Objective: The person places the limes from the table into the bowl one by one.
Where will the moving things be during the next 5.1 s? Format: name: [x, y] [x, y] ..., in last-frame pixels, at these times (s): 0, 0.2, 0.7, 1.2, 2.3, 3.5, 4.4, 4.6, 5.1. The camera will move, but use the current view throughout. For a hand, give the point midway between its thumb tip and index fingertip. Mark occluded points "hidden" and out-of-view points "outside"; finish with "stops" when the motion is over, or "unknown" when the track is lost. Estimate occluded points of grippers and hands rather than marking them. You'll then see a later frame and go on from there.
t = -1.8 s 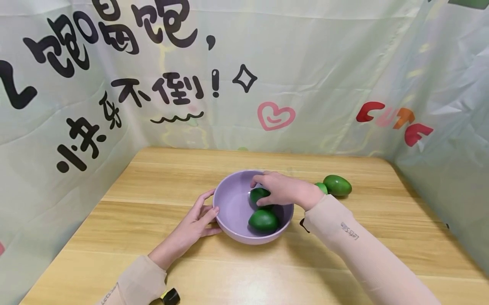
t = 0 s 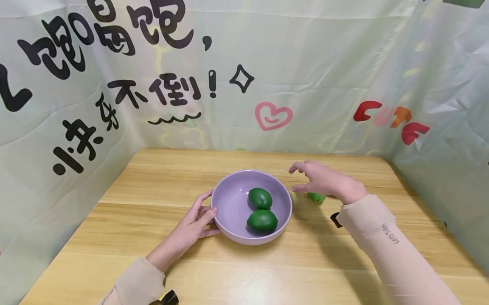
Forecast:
small bright green lime: [316, 195] [316, 195] [316, 195] [316, 195] [307, 192] [307, 194] [306, 190] [306, 186] [302, 180]
right hand: [294, 183] [298, 182] [306, 183] [308, 185] [304, 195] [303, 197] [302, 194] [302, 191] [298, 185]

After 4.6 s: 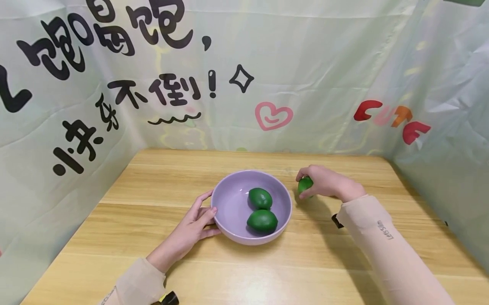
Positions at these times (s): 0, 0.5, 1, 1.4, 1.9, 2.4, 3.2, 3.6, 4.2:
small bright green lime: [306, 186] [302, 179] [296, 176] [290, 176] [282, 176] [272, 175] [256, 180] [249, 182] [244, 186]
right hand: [302, 191] [298, 185] [292, 182] [286, 182] [278, 182] [267, 182] [253, 187] [246, 189] [241, 193]

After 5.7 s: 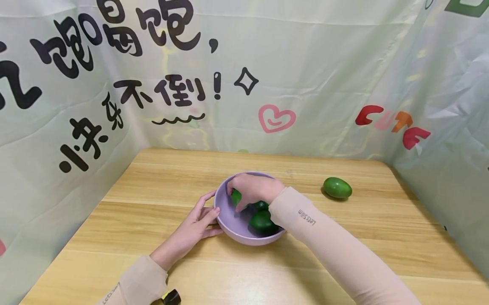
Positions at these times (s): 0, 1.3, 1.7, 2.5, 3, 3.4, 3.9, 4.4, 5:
right hand: [236, 206] [235, 206] [241, 200] [263, 188] [277, 184] [288, 184] [298, 183] [312, 186] [324, 187]

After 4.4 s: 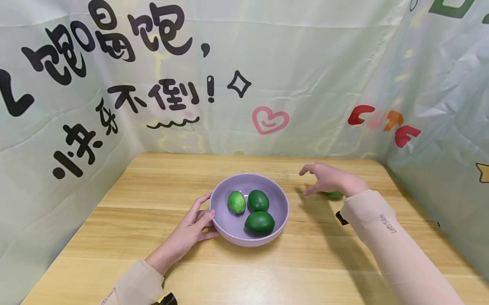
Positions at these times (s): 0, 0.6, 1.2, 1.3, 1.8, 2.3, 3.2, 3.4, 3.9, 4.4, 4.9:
large green lime: [332, 192] [332, 192] [328, 188] [329, 188] [329, 188] [329, 188] [327, 186] [326, 185] [321, 182] [315, 179] [306, 177]
right hand: [306, 186] [318, 186] [326, 188] [327, 188] [329, 188] [328, 189] [325, 187] [325, 187] [319, 185] [313, 182] [304, 180]

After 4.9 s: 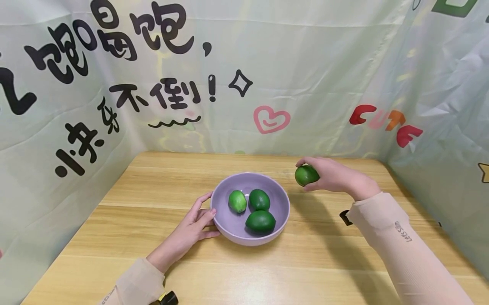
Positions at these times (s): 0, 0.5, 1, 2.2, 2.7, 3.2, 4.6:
large green lime: [307, 176] [300, 176] [295, 176] [280, 181] [272, 185] [262, 191] [241, 206]
right hand: [305, 179] [297, 179] [292, 180] [277, 185] [269, 189] [260, 195] [240, 211]

